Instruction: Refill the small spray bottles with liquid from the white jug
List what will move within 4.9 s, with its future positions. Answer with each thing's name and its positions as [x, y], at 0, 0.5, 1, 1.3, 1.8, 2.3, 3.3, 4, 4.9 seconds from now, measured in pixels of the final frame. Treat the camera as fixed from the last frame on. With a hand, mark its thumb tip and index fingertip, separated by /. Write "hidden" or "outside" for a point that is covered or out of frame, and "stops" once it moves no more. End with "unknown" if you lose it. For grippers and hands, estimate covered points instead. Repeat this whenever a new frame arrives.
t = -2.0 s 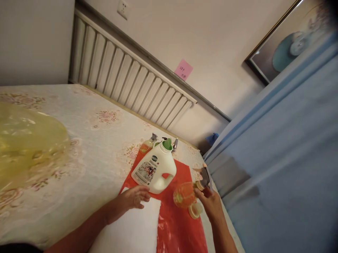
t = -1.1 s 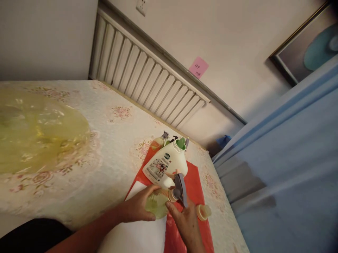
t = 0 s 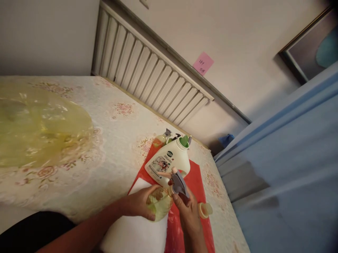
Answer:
white jug with green spout: [169, 161] [169, 161] [169, 161] [169, 161] [169, 161] [169, 161] [169, 161] [169, 161] [157, 151]
small clear yellow bottle: [159, 202] [158, 204] [160, 203] [160, 203] [157, 187] [156, 177] [154, 174] [150, 169] [128, 147]
gray trigger spray head with tube: [178, 185] [182, 182] [201, 179] [212, 183] [230, 185] [195, 190] hidden [178, 184] [178, 184]
left hand: [155, 223]/[165, 194] [153, 227]/[166, 195] [153, 224]/[164, 192] [153, 223]/[164, 191] [152, 201]/[157, 175] [154, 192]/[157, 169] [154, 188]/[154, 167] [151, 180]/[151, 162] [134, 154]/[122, 144]
right hand: [173, 193]/[173, 180] [177, 191]/[179, 180] [199, 187]/[203, 176] [204, 189]/[212, 177] [225, 191]/[230, 186] [195, 195]/[196, 195] unknown

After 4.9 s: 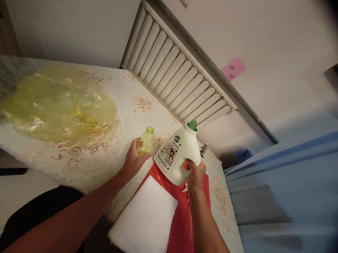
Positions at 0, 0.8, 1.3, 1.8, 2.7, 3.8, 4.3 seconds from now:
white jug with green spout: [178, 154] [221, 197] [224, 223] [219, 225] [213, 222] [214, 218] [214, 217]
small clear yellow bottle: [147, 143] [166, 166] [166, 169] [166, 171] [167, 172] hidden [167, 172]
left hand: [152, 151]/[142, 139] [165, 178]/[166, 159] unknown
right hand: [188, 159]/[191, 162] [235, 194]/[242, 201] [235, 217]/[234, 215] [226, 215]/[227, 214] [222, 209]/[211, 192] [223, 205]/[211, 190] [224, 204]/[212, 189]

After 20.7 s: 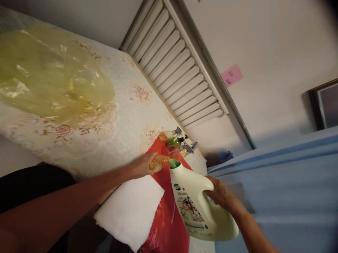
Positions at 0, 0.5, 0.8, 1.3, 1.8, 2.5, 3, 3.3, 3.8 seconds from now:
white jug with green spout: [199, 203] [195, 201] [195, 191] [182, 161] [178, 159] [174, 157] stops
small clear yellow bottle: [157, 163] [158, 162] [159, 158] [154, 146] [154, 153] [157, 176] [177, 202] [181, 208] [177, 211]
gray trigger spray head with tube: hidden hidden hidden [181, 188] [181, 188] [178, 185] [215, 214] [243, 236] outside
left hand: [153, 172]/[158, 155] [155, 170]/[159, 159] [159, 167]/[160, 156] [156, 155]/[154, 141] [155, 163]/[154, 146] [157, 188]/[159, 167] [179, 217]/[178, 192] [182, 223]/[183, 198] [172, 223]/[178, 201]
right hand: [207, 193]/[200, 185] [203, 195]/[197, 185] [207, 189]/[208, 188] [194, 170]/[194, 163] unknown

